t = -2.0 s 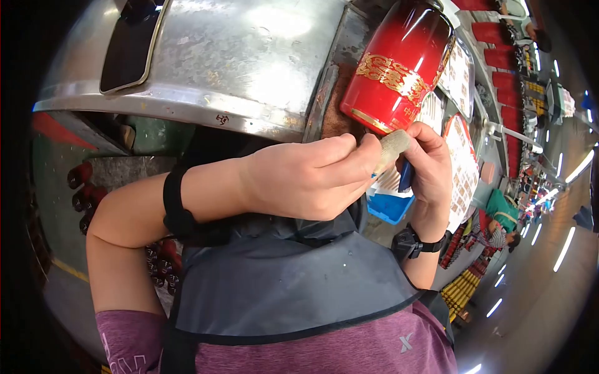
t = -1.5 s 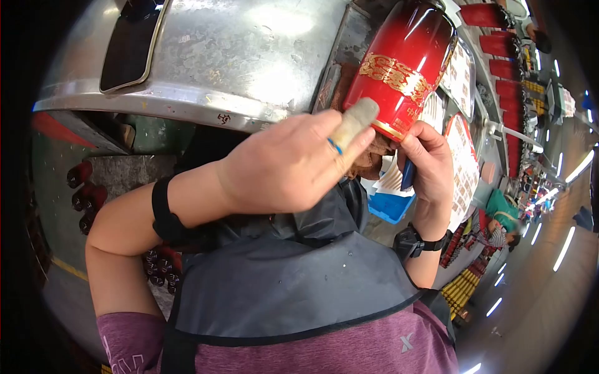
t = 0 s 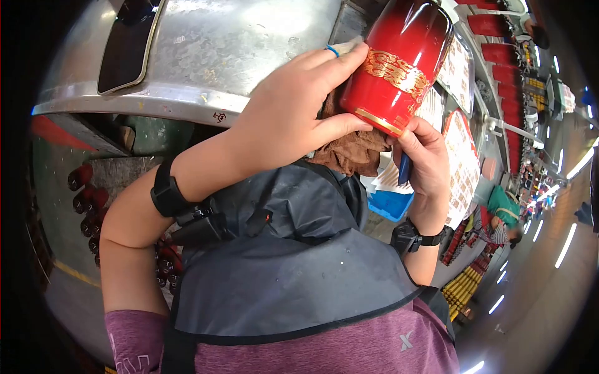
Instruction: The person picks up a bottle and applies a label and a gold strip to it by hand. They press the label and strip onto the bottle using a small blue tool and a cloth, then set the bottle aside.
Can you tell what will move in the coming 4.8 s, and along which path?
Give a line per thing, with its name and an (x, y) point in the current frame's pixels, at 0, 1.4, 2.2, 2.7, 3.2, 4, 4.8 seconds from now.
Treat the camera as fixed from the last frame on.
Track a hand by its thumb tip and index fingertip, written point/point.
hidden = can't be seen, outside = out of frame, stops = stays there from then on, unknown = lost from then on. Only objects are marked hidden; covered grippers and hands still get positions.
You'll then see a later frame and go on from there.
thin gold strip: (378, 122) (387, 125) (390, 127) (364, 111) (390, 127) (368, 114) (381, 124)

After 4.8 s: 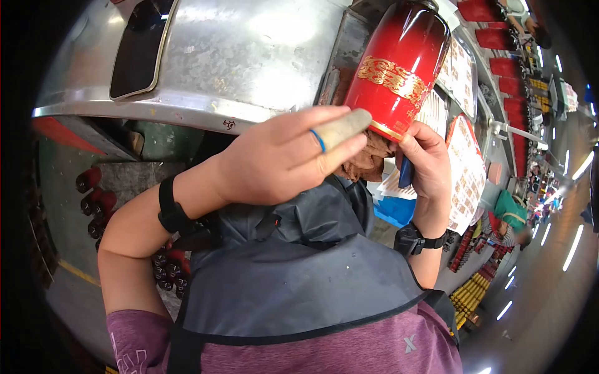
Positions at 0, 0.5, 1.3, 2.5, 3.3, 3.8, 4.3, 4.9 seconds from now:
red and black bottle with gold decoration: (400, 69) (399, 67) (421, 78) (407, 70) (400, 67) (407, 68) stops
thin gold strip: (384, 130) (378, 128) (401, 140) (386, 134) stops
small blue scraper: (405, 172) (407, 176) (432, 197) (414, 182) (413, 181) (410, 178) (410, 176) (405, 178)
left hand: (322, 152)/(356, 134) (344, 149)/(377, 153) (374, 125)/(436, 83) (364, 123)/(387, 57) (353, 119)/(376, 61) (335, 148)/(371, 143) (337, 150)/(367, 139) (349, 149)/(381, 145)
right hand: (400, 137)/(398, 138) (398, 136)/(394, 140) (424, 159)/(418, 162) (409, 142)/(402, 150) (406, 143)/(401, 148) (400, 141)/(401, 144) (403, 141)/(398, 144) (397, 143)/(396, 143)

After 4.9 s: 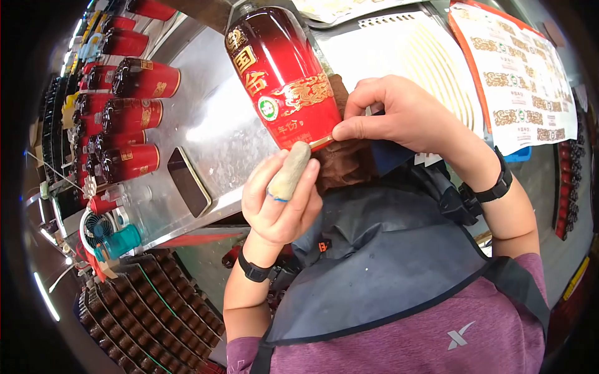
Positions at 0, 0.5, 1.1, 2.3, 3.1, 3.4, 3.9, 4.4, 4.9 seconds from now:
small blue scraper: (390, 154) (395, 159) (396, 156) (400, 155) (400, 158) (403, 160) (400, 158) (395, 157) (392, 152)
left hand: (303, 177)/(315, 159) (316, 139)/(278, 92) (307, 142)/(254, 105) (310, 143)/(257, 106) (312, 136)/(246, 90) (311, 135)/(244, 90) (313, 135)/(244, 90) (296, 134)/(244, 93) (294, 182)/(287, 156)
right hand: (340, 136)/(354, 129) (344, 139)/(358, 131) (346, 132)/(360, 129) (349, 126)/(362, 131) (349, 132)/(361, 132) (352, 130)/(363, 129) (351, 129)/(362, 130) (346, 128)/(359, 131) (342, 127)/(360, 132)

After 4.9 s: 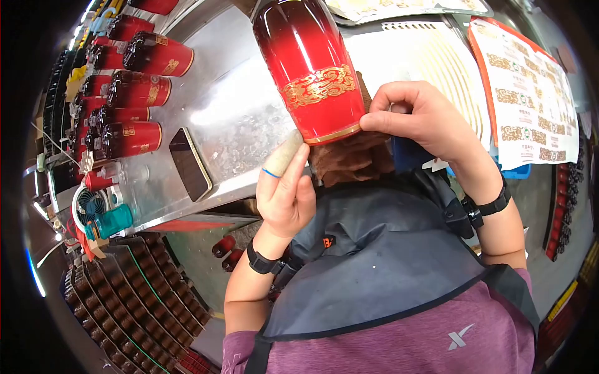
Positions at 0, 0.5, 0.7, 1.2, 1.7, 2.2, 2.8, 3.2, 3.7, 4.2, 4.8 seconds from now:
thin gold strip: (335, 136) (341, 133) (351, 129) (326, 138) (351, 129) (349, 130) (341, 133) stops
small blue scraper: (408, 152) (409, 154) (409, 154) (407, 155) (408, 155) (406, 157) (405, 158) (419, 161) (414, 159) (408, 154) (407, 154)
left hand: (307, 172)/(302, 145) (328, 173)/(330, 150) (337, 170)/(344, 148) (336, 167)/(348, 147) (336, 167)/(349, 147) (337, 165)/(348, 144) (343, 156)/(354, 134) (333, 129)/(287, 80) (336, 133)/(278, 86) (320, 167)/(314, 146) (323, 173)/(329, 152)

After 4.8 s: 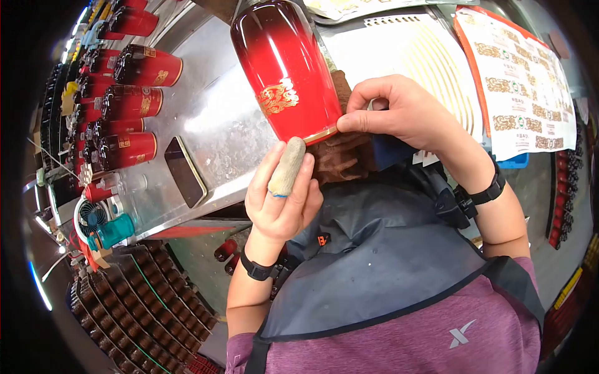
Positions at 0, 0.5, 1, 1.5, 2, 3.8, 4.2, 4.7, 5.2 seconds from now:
thin gold strip: (320, 136) (319, 135) (317, 137) (318, 135) (315, 136) (325, 132) (316, 137) (332, 129) (330, 130)
small blue scraper: (391, 151) (387, 154) (404, 159) (406, 156) (394, 151) (391, 148) stops
left hand: (309, 175)/(312, 154) (319, 145)/(310, 112) (307, 134)/(256, 95) (312, 135)/(258, 96) (312, 140)/(255, 98) (308, 166)/(315, 148) (301, 174)/(299, 153) (321, 168)/(331, 147) (328, 149)/(323, 117)
right hand: (340, 125)/(355, 126) (338, 128)/(352, 128) (350, 130)/(361, 132) (355, 125)/(364, 127) (344, 121)/(356, 127) (341, 122)/(355, 127) stops

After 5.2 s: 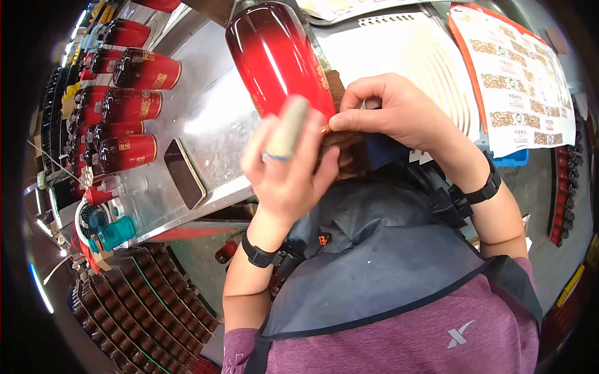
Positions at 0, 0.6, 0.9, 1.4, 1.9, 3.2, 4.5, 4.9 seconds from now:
thin gold strip: (325, 129) (312, 134) (310, 135) (313, 134) (330, 126) (320, 130) (319, 130) (305, 135)
small blue scraper: (384, 150) (395, 151) (396, 146) (385, 147) (384, 147) (377, 125) (368, 123) (369, 126)
left hand: (323, 148)/(317, 116) (303, 132)/(257, 93) (304, 138)/(252, 104) (302, 178)/(294, 154) (324, 167)/(327, 143) (312, 168)/(296, 143) (320, 166)/(310, 139) (328, 164)/(324, 135)
right hand: (333, 121)/(348, 126) (344, 120)/(354, 125) (346, 114)/(349, 112) (336, 110)/(326, 91) (334, 111)/(325, 91) (370, 120)/(355, 93) (359, 126)/(348, 94) (356, 125)/(346, 95)

